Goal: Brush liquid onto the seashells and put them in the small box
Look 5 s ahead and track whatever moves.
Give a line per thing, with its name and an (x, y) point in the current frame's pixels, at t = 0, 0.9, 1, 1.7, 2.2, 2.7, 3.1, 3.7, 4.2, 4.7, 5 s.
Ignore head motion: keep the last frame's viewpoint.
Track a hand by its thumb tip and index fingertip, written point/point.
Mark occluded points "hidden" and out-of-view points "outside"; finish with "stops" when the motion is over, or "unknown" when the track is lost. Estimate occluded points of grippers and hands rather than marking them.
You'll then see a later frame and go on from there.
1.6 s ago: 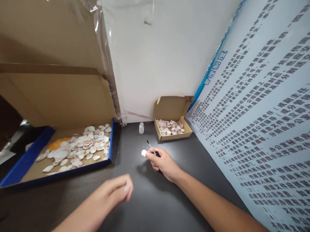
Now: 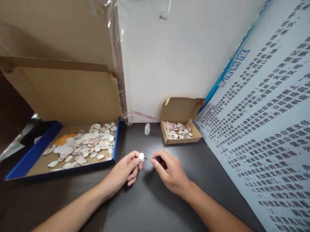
left hand: (143, 157)/(140, 165) (144, 158)/(140, 163) (144, 159)/(139, 162) (144, 160)/(140, 163) (144, 161)/(141, 163) stops
right hand: (153, 162)/(152, 163) (155, 162)/(150, 157) (154, 163)/(150, 159) (154, 164)/(149, 160) (153, 163)/(151, 162) stops

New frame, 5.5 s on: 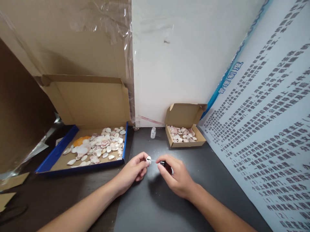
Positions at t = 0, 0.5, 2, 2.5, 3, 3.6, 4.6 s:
left hand: (151, 162)/(148, 163) (151, 163)/(147, 169) (79, 152)/(82, 154) (86, 157)/(85, 155) (89, 155)/(89, 147) (91, 148)/(91, 142) (88, 148)/(88, 145)

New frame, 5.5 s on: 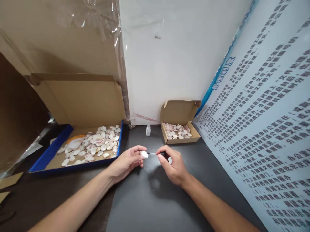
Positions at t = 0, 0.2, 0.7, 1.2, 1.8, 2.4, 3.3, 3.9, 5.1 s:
small brush with black cap handle: (161, 154) (160, 154) (159, 154) (158, 155) (158, 156) (157, 156) (157, 154) (155, 158) (155, 155)
left hand: (147, 158)/(147, 151) (147, 160)/(145, 154) (147, 160)/(147, 154) (148, 160)/(147, 153) (148, 161)/(146, 160) (148, 160)/(147, 161) (146, 155)/(143, 158) (143, 153)/(142, 156) (142, 153)/(140, 155)
right hand: (159, 156)/(156, 157) (156, 156)/(155, 158) (156, 156)/(155, 158) (155, 157)/(154, 158) (153, 159)/(153, 161) (155, 158)/(154, 154) (154, 158)/(154, 158) stops

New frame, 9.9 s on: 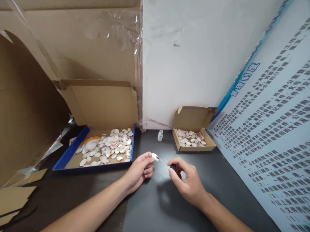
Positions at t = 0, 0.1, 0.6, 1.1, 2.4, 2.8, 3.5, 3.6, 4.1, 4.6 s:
left hand: (156, 157)/(150, 162) (156, 158)/(150, 162) (156, 158)/(150, 162) (156, 158)/(150, 161) (157, 160)/(154, 162) (157, 158)/(156, 164) (158, 159)/(157, 162) (158, 160)/(157, 160) (156, 158)/(153, 161) (155, 158)/(153, 160)

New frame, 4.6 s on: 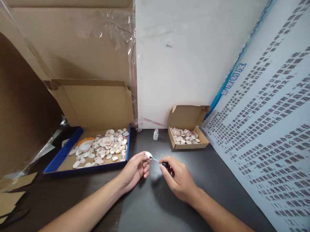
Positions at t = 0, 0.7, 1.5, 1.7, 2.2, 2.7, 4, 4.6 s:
white oval seashell: (149, 155) (148, 157) (150, 157) (149, 155) (150, 156) (150, 156) (152, 161) (151, 157)

